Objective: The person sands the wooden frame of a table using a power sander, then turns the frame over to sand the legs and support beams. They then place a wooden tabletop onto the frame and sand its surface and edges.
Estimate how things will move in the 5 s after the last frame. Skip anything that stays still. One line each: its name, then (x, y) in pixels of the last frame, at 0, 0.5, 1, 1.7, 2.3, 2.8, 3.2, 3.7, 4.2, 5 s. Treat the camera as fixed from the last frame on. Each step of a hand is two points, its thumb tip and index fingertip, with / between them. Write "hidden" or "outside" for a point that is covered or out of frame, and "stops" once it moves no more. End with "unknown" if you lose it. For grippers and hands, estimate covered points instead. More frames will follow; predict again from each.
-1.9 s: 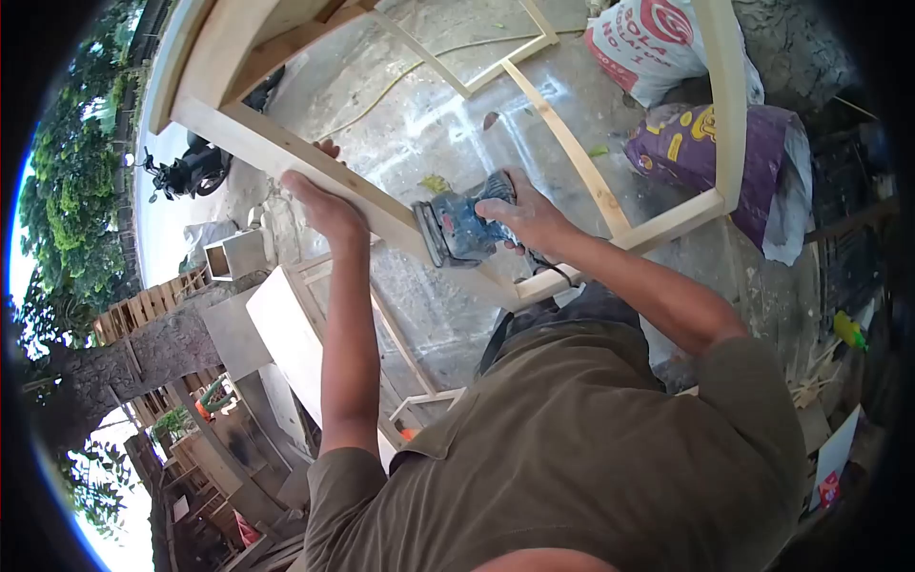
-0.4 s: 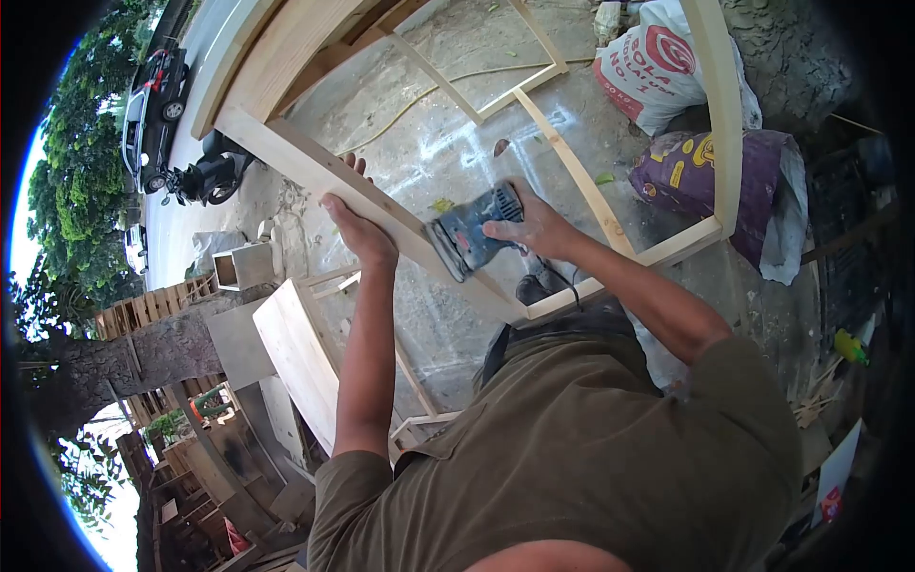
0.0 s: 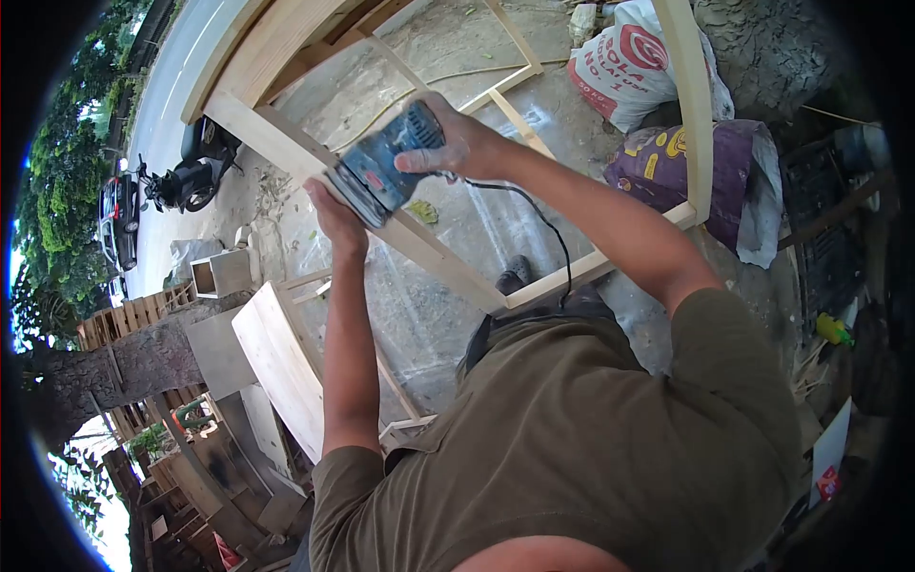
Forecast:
blue corded power sander: (383, 166) (538, 255) (730, 176) hidden hidden outside hidden hidden hidden hidden
large light wooden table: (457, 114) (512, 77) (567, 81) (532, 47) (499, 46) (489, 44) (474, 42) (472, 43) (467, 37) (582, 42)
left hand: (305, 184)/(332, 158) (418, 229)/(401, 206) outside outside outside outside outside outside outside outside
right hand: (396, 170)/(412, 118) (551, 245)/(565, 231) (726, 189)/(771, 181) unknown

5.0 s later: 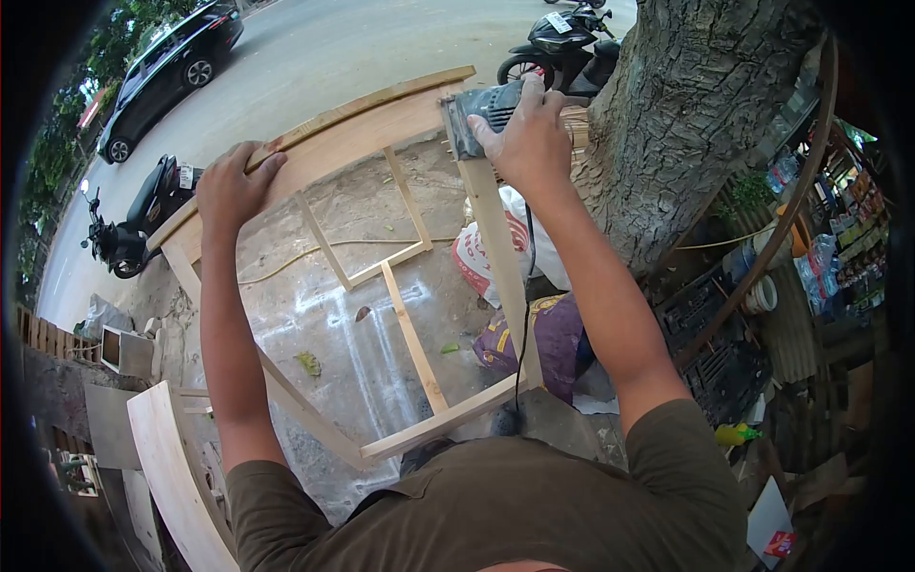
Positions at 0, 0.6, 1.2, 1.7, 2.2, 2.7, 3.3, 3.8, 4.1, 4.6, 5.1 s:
blue corded power sander: (480, 119) (512, 189) (543, 359) (483, 193) (542, 340) (524, 296) (483, 207) (549, 358) (549, 338) (488, 134) (480, 254)
large light wooden table: (379, 260) (394, 291) (402, 291) (402, 283) (387, 273) (394, 268) (405, 293) (396, 284) (399, 272) (395, 273) (370, 278)
left hand: (282, 154)/(259, 150) (309, 238)/(284, 228) (296, 201)/(270, 193) (276, 157)/(243, 145) (250, 98)/(220, 86) (260, 110)/(226, 103) (282, 188)/(240, 178) (266, 136)/(229, 126) (269, 134)/(233, 132) (283, 168)/(248, 160) (498, 267)/(441, 248)
right hand: (478, 122)/(533, 83) (502, 217)/(551, 161) (536, 377)/(572, 355) (479, 168)/(519, 114) (536, 359)/(567, 334) (516, 315)/(551, 283) (479, 179)/(527, 123) (540, 376)/(575, 354) (535, 351)/(579, 334) (489, 129)/(539, 90) (478, 306)/(502, 241)

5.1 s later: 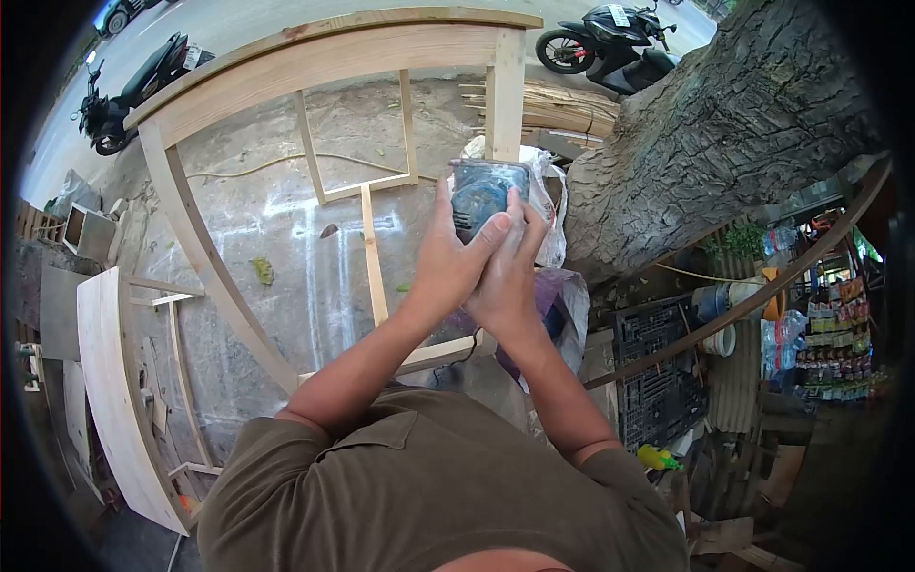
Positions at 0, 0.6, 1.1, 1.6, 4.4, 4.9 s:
blue corded power sander: (486, 197) (455, 159) (462, 125) (459, 234) hidden hidden
left hand: (503, 216)/(443, 179) (459, 176)/(415, 132) (468, 138)/(415, 100) (459, 244)/(427, 216) unknown
right hand: (467, 252)/(518, 191) (472, 23)/(500, 31) (501, 39)/(508, 33) (521, 30)/(503, 27) unknown

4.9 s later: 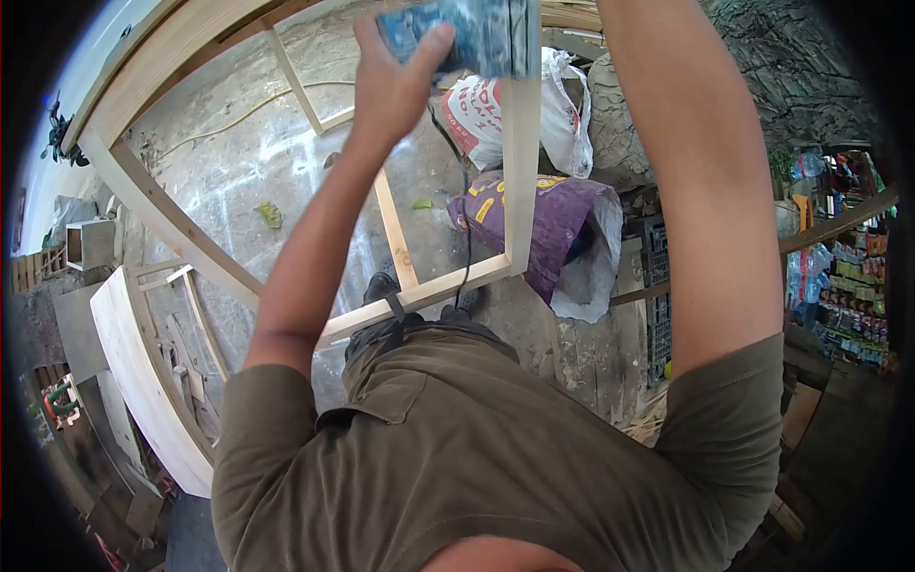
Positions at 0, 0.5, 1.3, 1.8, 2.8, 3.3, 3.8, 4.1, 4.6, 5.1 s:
blue corded power sander: hidden (498, 171) (559, 35) (541, 13) (86, 132) (66, 175) outside (357, 43) (595, 90) (561, 191)
large light wooden table: hidden (365, 107) (313, 124) (325, 95) (248, 167) (265, 154) (267, 180) (287, 221) (379, 194) (418, 174)

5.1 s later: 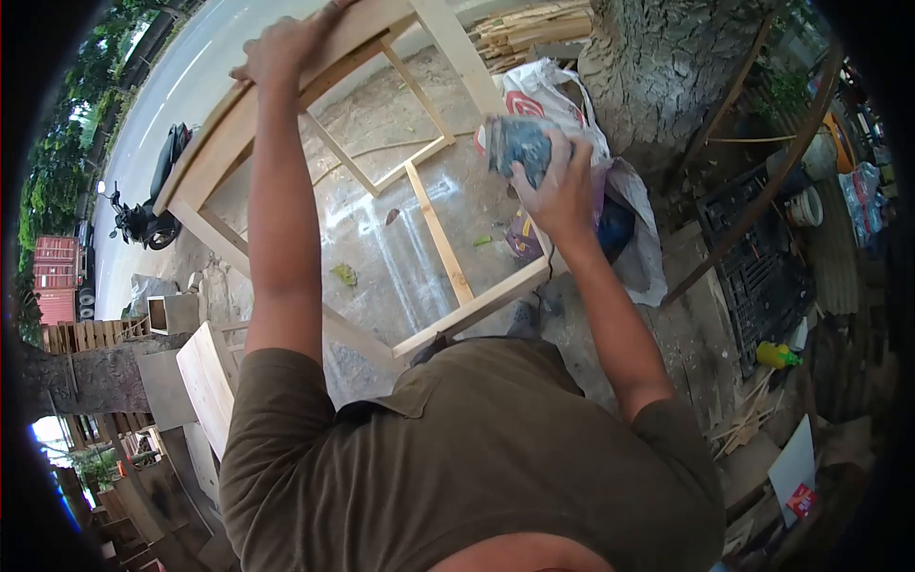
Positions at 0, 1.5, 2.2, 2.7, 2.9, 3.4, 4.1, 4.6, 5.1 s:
blue corded power sander: (520, 147) (320, 350) (346, 340) (512, 264) (550, 296) (491, 422) (415, 467) hidden hidden
large light wooden table: (405, 167) (312, 257) (290, 233) (271, 214) (262, 203) (216, 242) (397, 240) (443, 242) (425, 217)
left hand: (342, 7)/(292, 27) (213, 175)/(198, 181) (202, 198)/(212, 192) (219, 202)/(215, 209) (224, 225)/(229, 225) (214, 272)/(203, 263) (434, 438)/(444, 429) (461, 440)/(470, 441) (508, 188)/(510, 171)
right hand: (519, 164)/(549, 126) (329, 366)/(323, 350) (351, 352)/(361, 337) (510, 263)/(551, 261) (552, 297)/(586, 294) (494, 424)/(524, 423) (409, 469)/(435, 485) (402, 485)/(417, 492) (430, 359)/(454, 369)

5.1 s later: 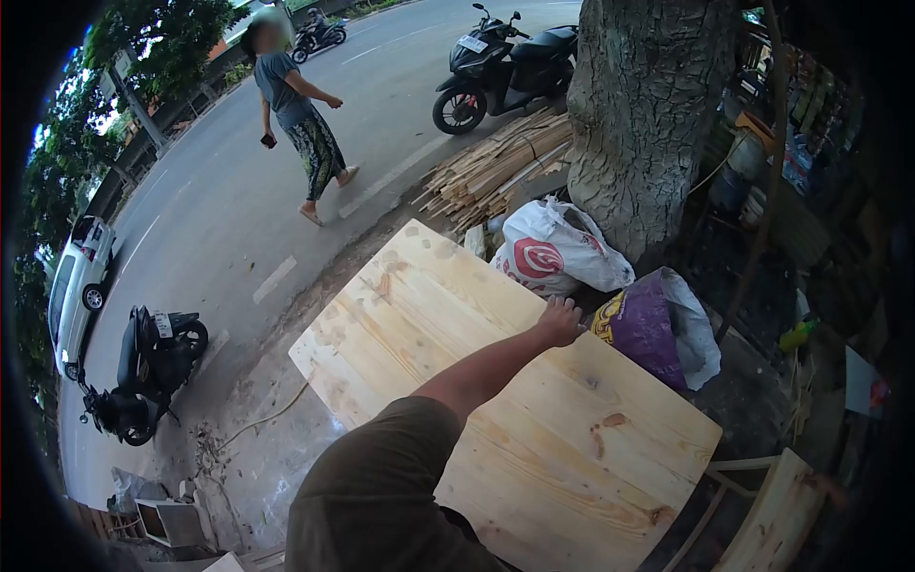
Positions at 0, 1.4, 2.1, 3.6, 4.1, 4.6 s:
blue corded power sander: hidden hidden hidden (492, 495) (471, 481) (494, 490)
large light wooden table: (500, 400) (404, 463) (417, 454) (468, 416) (464, 375) (474, 401)
left hand: (584, 340)/(574, 323) (474, 399)/(477, 375) (331, 473)/(347, 459) (454, 337)/(443, 309) (448, 355)/(436, 318) (468, 316)/(445, 276)
right hand: (577, 533)/(599, 528) outside outside (485, 500)/(500, 505) (466, 483)/(480, 491) (490, 490)/(501, 510)

